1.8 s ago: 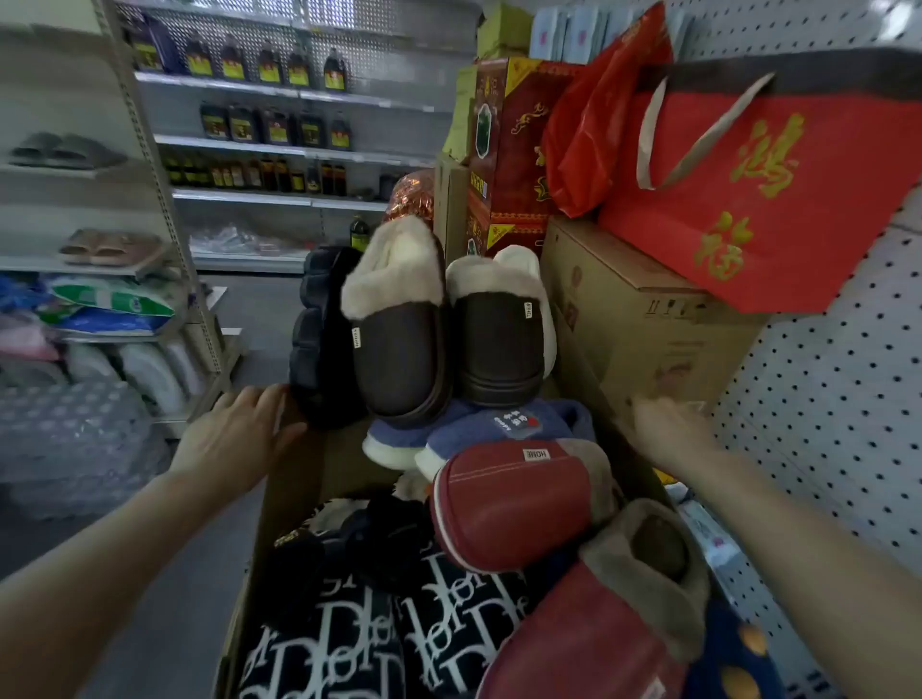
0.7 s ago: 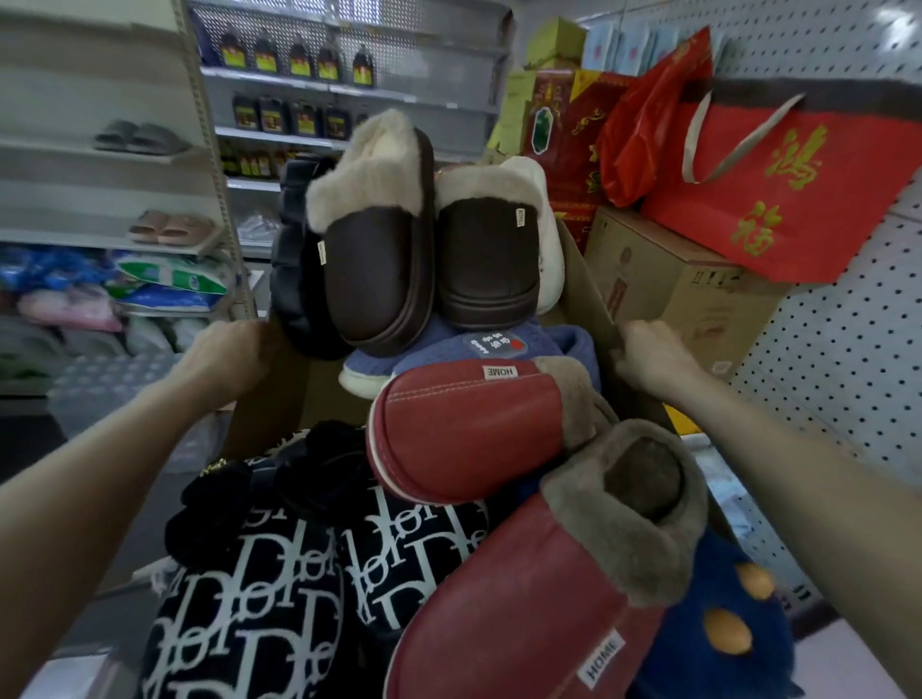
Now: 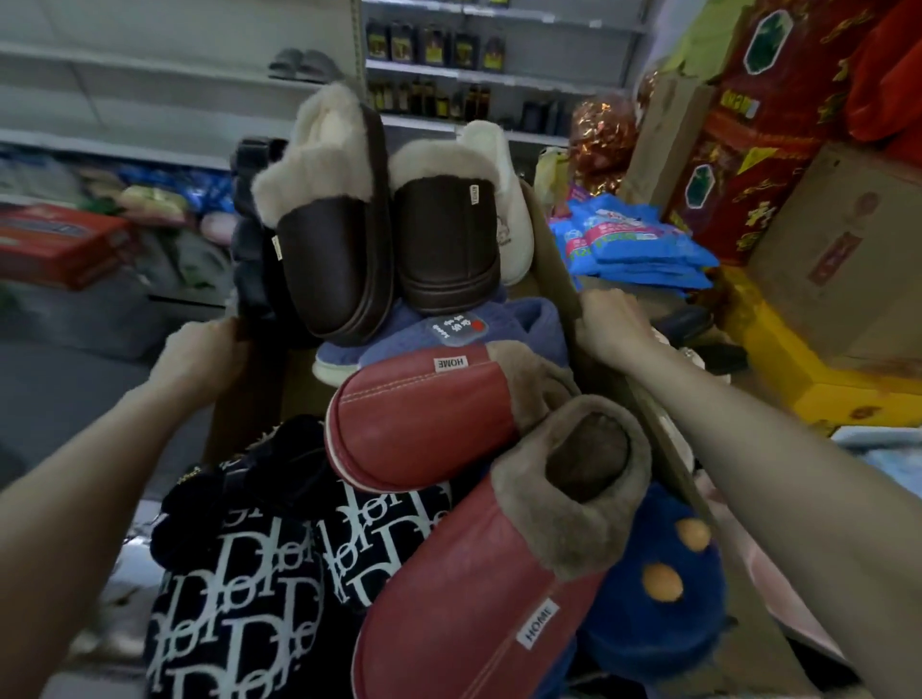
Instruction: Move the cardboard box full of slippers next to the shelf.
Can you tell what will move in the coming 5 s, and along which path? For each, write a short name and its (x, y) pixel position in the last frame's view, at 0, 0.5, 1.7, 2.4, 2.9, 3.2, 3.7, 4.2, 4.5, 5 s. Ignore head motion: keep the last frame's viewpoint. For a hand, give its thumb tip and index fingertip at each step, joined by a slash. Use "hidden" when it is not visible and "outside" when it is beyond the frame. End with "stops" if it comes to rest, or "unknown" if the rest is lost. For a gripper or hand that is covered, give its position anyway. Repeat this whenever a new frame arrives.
cardboard box of fur-lined slippers: (425, 461) (375, 410) (270, 303) (123, 259) (36, 237) outside outside outside outside outside
left hand: (238, 345)/(229, 337) (226, 344)/(219, 343) (136, 300)/(124, 304) outside outside outside outside outside outside outside
right hand: (582, 323)/(587, 312) (480, 302)/(483, 289) (311, 231)/(309, 225) (144, 190)/(137, 184) (53, 176)/(47, 172) outside outside outside outside outside

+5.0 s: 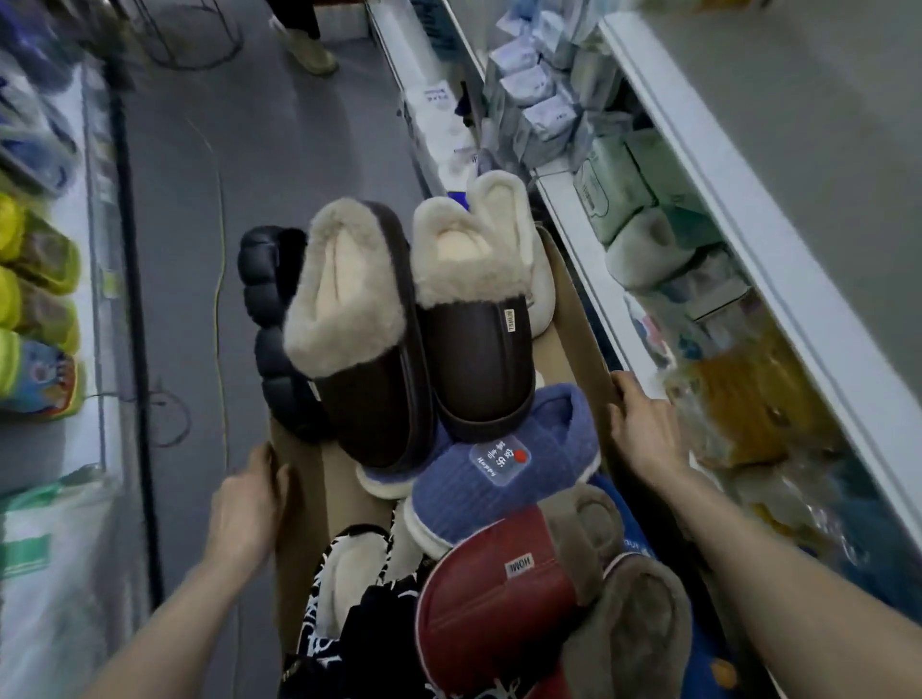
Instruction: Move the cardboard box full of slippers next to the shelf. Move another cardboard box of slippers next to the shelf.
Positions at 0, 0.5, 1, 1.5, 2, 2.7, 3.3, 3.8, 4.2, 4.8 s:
cardboard box of fur-lined slippers: (473, 526) (479, 458) (479, 456) (461, 446) (461, 446) hidden hidden hidden hidden hidden
left hand: (281, 471)/(267, 468) (336, 425)/(326, 420) (340, 447)/(325, 426) (477, 405)/(488, 375) unknown
right hand: (615, 404)/(614, 374) (594, 381)/(599, 359) (594, 389)/(600, 358) (738, 517)/(733, 440) unknown

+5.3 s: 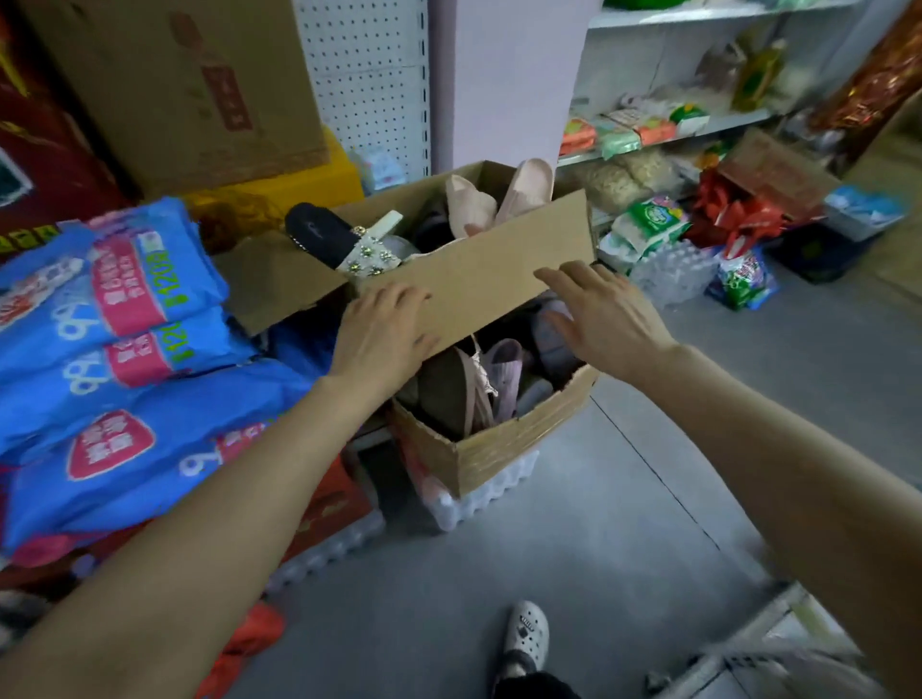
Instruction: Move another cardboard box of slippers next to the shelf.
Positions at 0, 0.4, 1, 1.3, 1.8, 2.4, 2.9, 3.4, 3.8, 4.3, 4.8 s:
cardboard box of slides and sandals: (439, 252) (439, 252) (439, 252) (439, 252) (459, 241) (493, 233) (554, 250) (586, 426) (560, 567) outside outside
left hand: (438, 334)/(425, 293) (502, 247)/(481, 219) (496, 252)/(485, 234) (495, 239)/(481, 240) (477, 224)/(444, 256) (490, 269)/(461, 292) (537, 299)/(500, 307) (648, 582)/(605, 578) outside outside unknown
right hand: (547, 311)/(544, 273) (581, 201)/(572, 169) (473, 164)/(453, 147) (438, 179)/(415, 165) (399, 195)/(395, 197) (435, 168)/(425, 170) (490, 153)/(490, 151) (493, 294)/(480, 290) (429, 472)/(405, 466) outside unknown

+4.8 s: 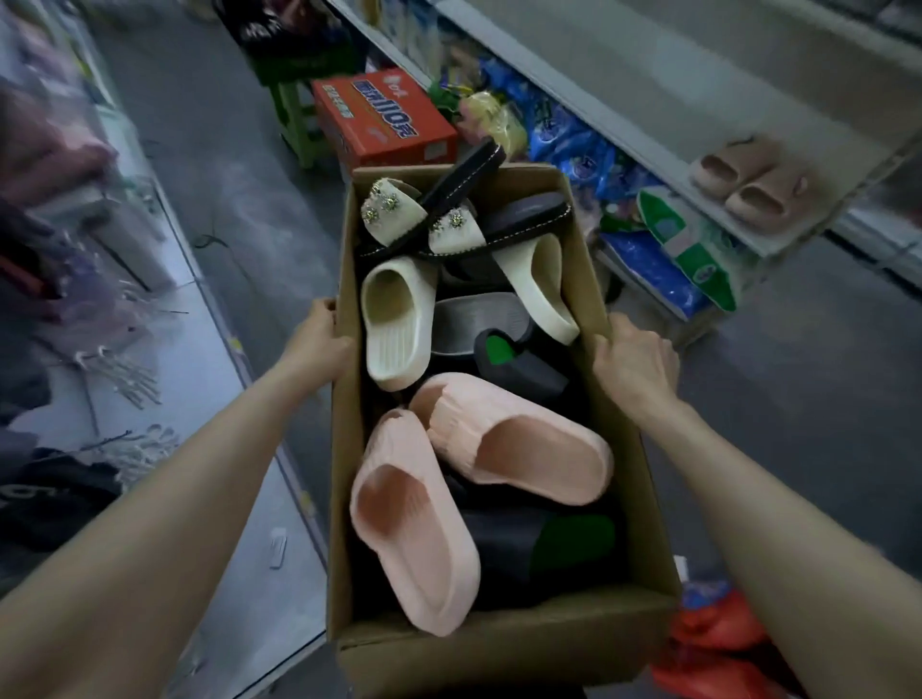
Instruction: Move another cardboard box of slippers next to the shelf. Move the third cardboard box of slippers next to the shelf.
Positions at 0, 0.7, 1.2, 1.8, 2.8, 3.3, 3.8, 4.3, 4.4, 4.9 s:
cardboard box of slides and sandals: (487, 418) (422, 228) (338, 134) (345, 82) (386, 96) (376, 95) (376, 95) hidden hidden hidden
left hand: (357, 336)/(344, 312) (303, 182)/(294, 171) (234, 68)/(226, 60) (259, 27)/(250, 20) (327, 49)/(314, 45) outside outside (560, 66)/(583, 60) (593, 90)/(623, 97) (856, 396)/(918, 419)
right hand: (600, 333)/(606, 333) (476, 122)/(481, 121) (381, 48)/(388, 46) (382, 14)/(388, 14) (430, 47)/(432, 40) outside outside (563, 88)/(598, 67) (599, 129)/(640, 112) (864, 519)/outside

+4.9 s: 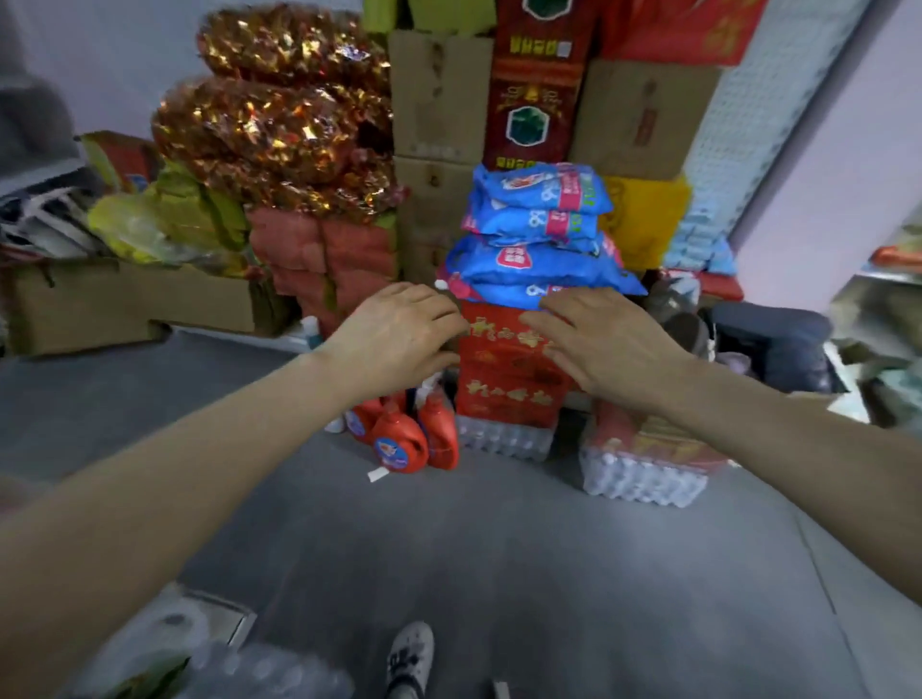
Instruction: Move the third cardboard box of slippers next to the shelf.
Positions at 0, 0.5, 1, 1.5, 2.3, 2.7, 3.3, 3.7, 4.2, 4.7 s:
worn cardboard box of cotton slippers: (735, 360) (735, 360) (735, 360) (735, 360) (735, 360) (740, 350) (733, 354) (752, 365) (760, 414) (679, 460)
left hand: (447, 361)/(450, 334) (644, 270)/(647, 259) (756, 287)/(756, 279) (749, 272)/(747, 264) (754, 361)/(730, 361) (742, 392)/(715, 393) (718, 401)/(689, 394) (727, 419)/(701, 415) (750, 489)/(723, 490) (713, 592)/(688, 604)
right hand: (548, 345)/(536, 316) (725, 291)/(719, 278) (855, 278)/(844, 269) (802, 255)/(789, 251) (721, 298)/(700, 291) (706, 299)/(689, 290) (712, 315)/(700, 309) (728, 316)/(728, 318) (716, 345)/(710, 350) (613, 365)/(593, 371)

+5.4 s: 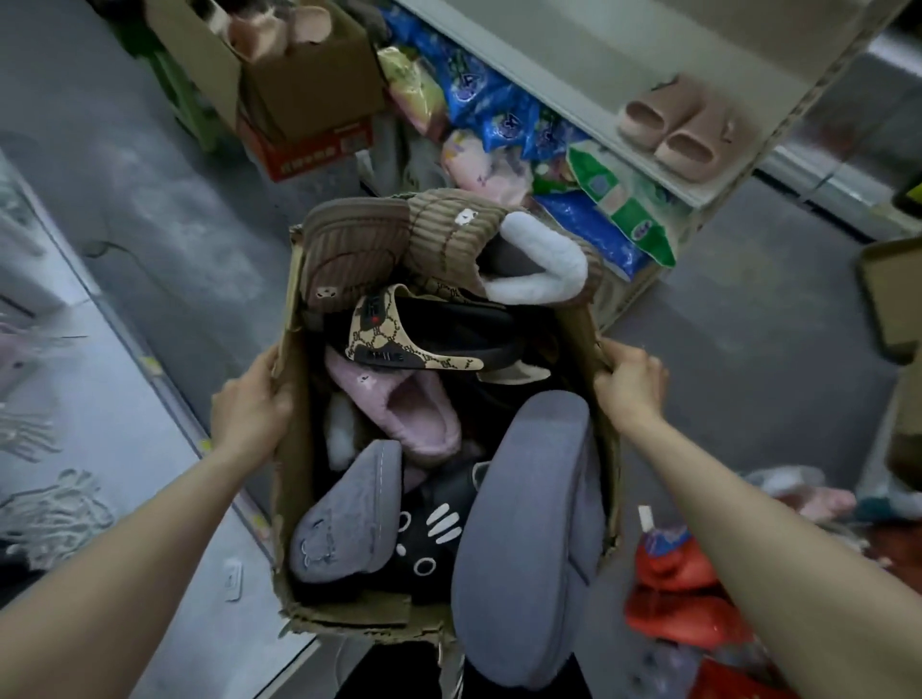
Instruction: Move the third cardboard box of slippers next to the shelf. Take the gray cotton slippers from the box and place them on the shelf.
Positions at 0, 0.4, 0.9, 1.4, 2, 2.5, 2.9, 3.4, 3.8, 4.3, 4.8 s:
worn cardboard box of cotton slippers: (447, 425) (440, 341) (502, 292) (501, 285) (501, 260) (493, 239) stops
gray cotton slipper with embroidery: (350, 515) (350, 515) (350, 515) (350, 515) (350, 515) (513, 259) (489, 214) (484, 232) (496, 205) (520, 202) (523, 240)
gray cotton slipper with embroidery: (527, 536) (527, 536) (527, 536) (527, 536) (527, 536) (575, 263) (559, 233) (535, 271) (583, 251) (563, 260) (553, 281)
left hand: (289, 382)/(286, 342) (316, 304)/(306, 281) (411, 299)/(392, 291) (436, 303)/(422, 300) (494, 273)/(504, 262) (526, 228)/(531, 235) (494, 170)/(511, 172) (481, 186)/(502, 171) (470, 153)/(484, 147) (481, 214)/(484, 193) (507, 253)/(507, 231)
right hand: (610, 375)/(591, 339) (555, 272)/(538, 258) (558, 212)/(544, 205) (556, 221)/(546, 214) (590, 231)/(596, 223) (581, 278)/(604, 280) (550, 272)/(579, 249) (527, 275)/(535, 265) (576, 256)/(593, 253) (559, 265)/(575, 265) (542, 283)/(581, 302)

